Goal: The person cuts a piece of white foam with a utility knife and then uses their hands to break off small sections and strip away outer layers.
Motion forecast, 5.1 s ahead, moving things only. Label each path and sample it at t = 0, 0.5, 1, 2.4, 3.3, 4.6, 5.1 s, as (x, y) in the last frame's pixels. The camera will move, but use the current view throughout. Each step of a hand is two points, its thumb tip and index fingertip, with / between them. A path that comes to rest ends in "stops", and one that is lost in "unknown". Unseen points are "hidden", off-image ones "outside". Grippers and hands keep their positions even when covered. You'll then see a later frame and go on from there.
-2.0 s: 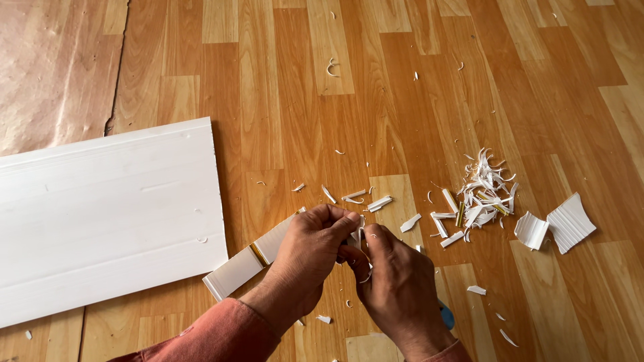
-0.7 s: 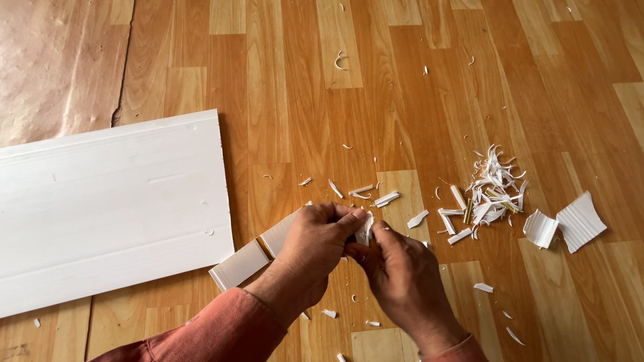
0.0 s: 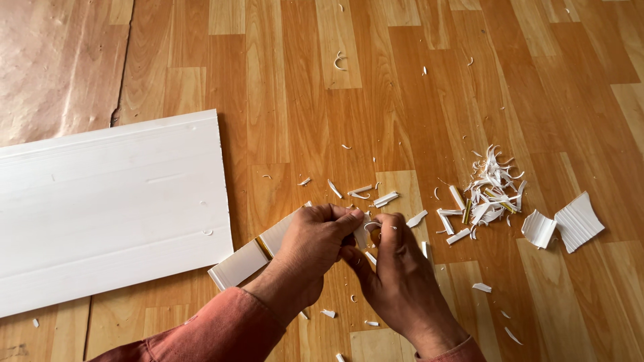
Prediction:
yellow and blue utility knife: (374, 233) (375, 240) (374, 238) hidden (390, 233) (396, 222) (393, 220)
small white foam piece: (362, 230) (365, 236) (364, 232) (360, 227) (362, 208) (387, 222) (384, 221)
left hand: (359, 210)/(360, 224) (360, 215)/(360, 228) (359, 212)/(359, 225) (356, 213)/(355, 223) (357, 196)/(355, 207) (380, 214)/(384, 228) (380, 215)/(381, 227)
right hand: (352, 251)/(377, 225) (355, 250)/(371, 232) (362, 245)/(366, 224) (353, 241)/(368, 234) (375, 229)/(390, 218) (378, 233)/(381, 194) (374, 236)/(381, 194)

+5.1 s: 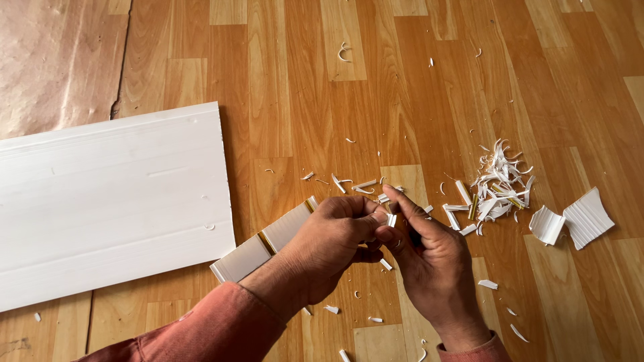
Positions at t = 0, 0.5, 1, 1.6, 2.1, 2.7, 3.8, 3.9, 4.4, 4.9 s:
yellow and blue utility knife: (399, 217) (400, 222) (402, 227) hidden hidden (402, 220) (397, 227) (396, 227) (428, 253) (398, 225)
small white foam piece: (389, 218) (393, 220) (389, 221) (390, 220) (393, 221) (383, 224) (379, 229) (380, 229) (378, 226) (374, 218)
left hand: (385, 211)/(386, 224) (383, 216)/(386, 222) (383, 214)/(384, 222) (380, 217)/(382, 223) (382, 211)/(387, 220) (378, 204)/(388, 220) (379, 212)/(378, 232) (380, 214)/(379, 232) (376, 208)/(379, 223) (373, 200)/(374, 216)
right hand: (379, 233)/(386, 191) (383, 226)/(381, 201) (373, 233)/(390, 188) (378, 232)/(379, 194) (382, 224)/(388, 195) (357, 254)/(409, 171) (364, 247)/(388, 183) (364, 246)/(385, 183) (366, 242)/(378, 196) (370, 236)/(400, 190)

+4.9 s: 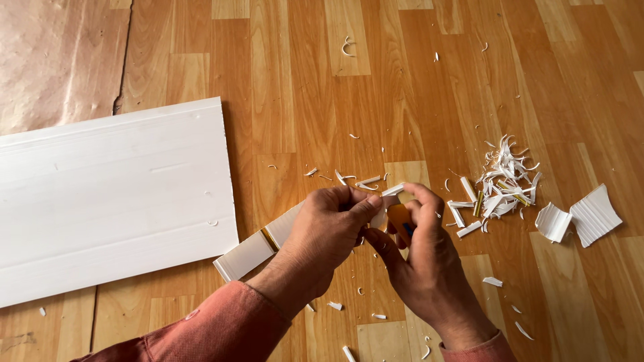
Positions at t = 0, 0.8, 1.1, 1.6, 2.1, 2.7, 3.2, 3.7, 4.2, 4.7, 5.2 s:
yellow and blue utility knife: (402, 221) (403, 222) (403, 228) (403, 233) (398, 232) (404, 218) (403, 222) (402, 222) (398, 225) (398, 239) (420, 283)
small white foam piece: (378, 214) (382, 222) (382, 227) (383, 231) (376, 221) (379, 207) (378, 200) (375, 198) (385, 204) stops
left hand: (377, 196)/(378, 212) (378, 203)/(383, 217) (379, 209)/(381, 223) (380, 211)/(377, 228) (375, 198)/(375, 215) (370, 196)/(374, 204) (369, 194)/(371, 201) (367, 194)/(366, 200) (375, 203)/(375, 210) (380, 209)/(383, 222) (371, 209)/(376, 206)
right hand: (374, 233)/(405, 186) (372, 233)/(397, 203) (369, 241)/(391, 222) (367, 243)/(391, 228) (368, 237)/(395, 191) (393, 215)/(399, 206) (391, 216)/(399, 210) (390, 217)/(402, 217) (387, 219)/(400, 211) (381, 221)/(400, 186) (411, 228)/(433, 201)

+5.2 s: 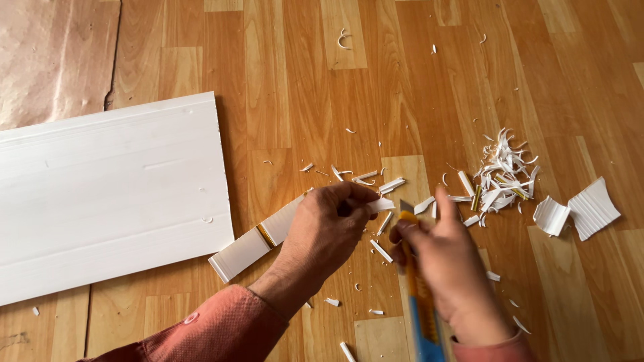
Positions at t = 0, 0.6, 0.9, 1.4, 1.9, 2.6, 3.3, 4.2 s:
yellow and blue utility knife: (418, 282) (410, 247) (405, 246) (407, 223) (409, 224) (409, 221) (410, 229) (411, 236)
small white foam piece: (380, 205) (389, 210) (386, 216) (385, 215) (390, 216) (390, 217) (392, 225) (393, 221)
left hand: (368, 208)/(374, 205) (384, 216)/(379, 214) (383, 206)/(383, 221) (381, 203)/(378, 220) (386, 203)/(384, 224) (386, 206)/(382, 224) (386, 213)/(387, 231) (388, 212)/(393, 222)
right hand: (409, 227)/(430, 199) (399, 208)/(395, 192) (398, 211)/(390, 190) (378, 235)/(392, 178) (377, 237)/(393, 182) (372, 235)/(392, 182) (375, 239)/(394, 192) (378, 231)/(412, 185)

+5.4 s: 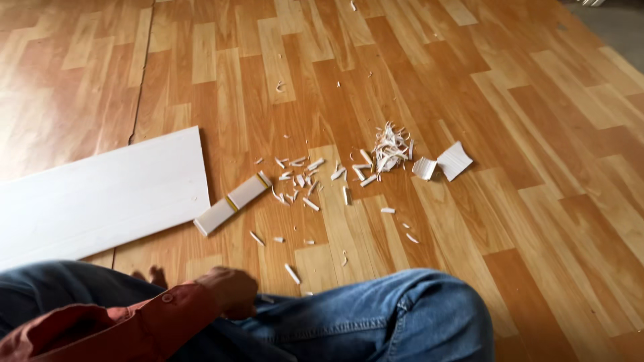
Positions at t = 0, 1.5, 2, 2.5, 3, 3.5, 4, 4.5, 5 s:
yellow and blue utility knife: hidden hidden (390, 156) (284, 177) (311, 158) (254, 215) (330, 168) (221, 183) (352, 157)
white foam strip with gold stripes: (232, 203) (232, 203) (232, 203) (217, 193) (229, 205) (206, 164) (183, 180) (177, 158) (222, 174)
loose white foam scraps: (305, 183) (305, 183) (305, 183) (305, 183) (305, 183) (305, 183) (346, 172) (326, 143) (333, 146)
left hand: (254, 301)/(247, 294) (200, 210)/(201, 194) (201, 133)/(212, 118) (225, 174)/(219, 139) (209, 187)/(234, 164) (189, 148)/(206, 134) (192, 179)/(213, 165) (161, 141)/(177, 125) (201, 161)/(219, 148)
right hand: (429, 288)/(433, 286) (374, 249)/(382, 238) (387, 161)/(384, 147) (265, 152)/(268, 139) (285, 135)/(290, 131) (242, 192)/(232, 205) (344, 128)/(329, 132) (231, 143)/(216, 145) (354, 114)/(347, 123)

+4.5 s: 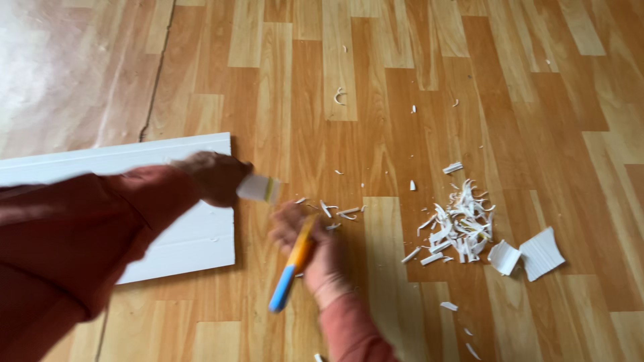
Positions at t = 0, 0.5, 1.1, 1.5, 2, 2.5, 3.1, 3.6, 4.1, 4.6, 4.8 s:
yellow and blue utility knife: (294, 261) (456, 254) (390, 282) (446, 242) (349, 271) (342, 253) (339, 250) (335, 226) (342, 243) (383, 270) (384, 303)
white foam strip with gold stripes: (236, 181) (275, 207) (284, 206) (279, 200) (278, 202) (285, 191) (282, 195) (284, 196) (281, 196) (276, 208) (295, 220)
loose white foam scraps: (435, 244) (433, 232) (445, 228) stops
left hand: (230, 192)/(249, 168) (271, 218)/(291, 198) (274, 217)/(301, 190) (298, 216)/(315, 191) (305, 221)/(318, 208) (311, 233)/(320, 207) (310, 229)/(319, 212) (310, 233)/(318, 216) (306, 230)/(321, 215) (315, 232)/(327, 209) (326, 249)/(337, 225)
right hand: (313, 213)/(292, 204) (473, 200)/(457, 204) (421, 243)/(392, 231) (442, 207)/(439, 203) (343, 235)/(344, 238) (334, 232)/(344, 230) (333, 223)/(341, 225) (332, 232)/(339, 236) (337, 250)/(344, 251) (377, 249)/(396, 244) (375, 236)/(369, 240)

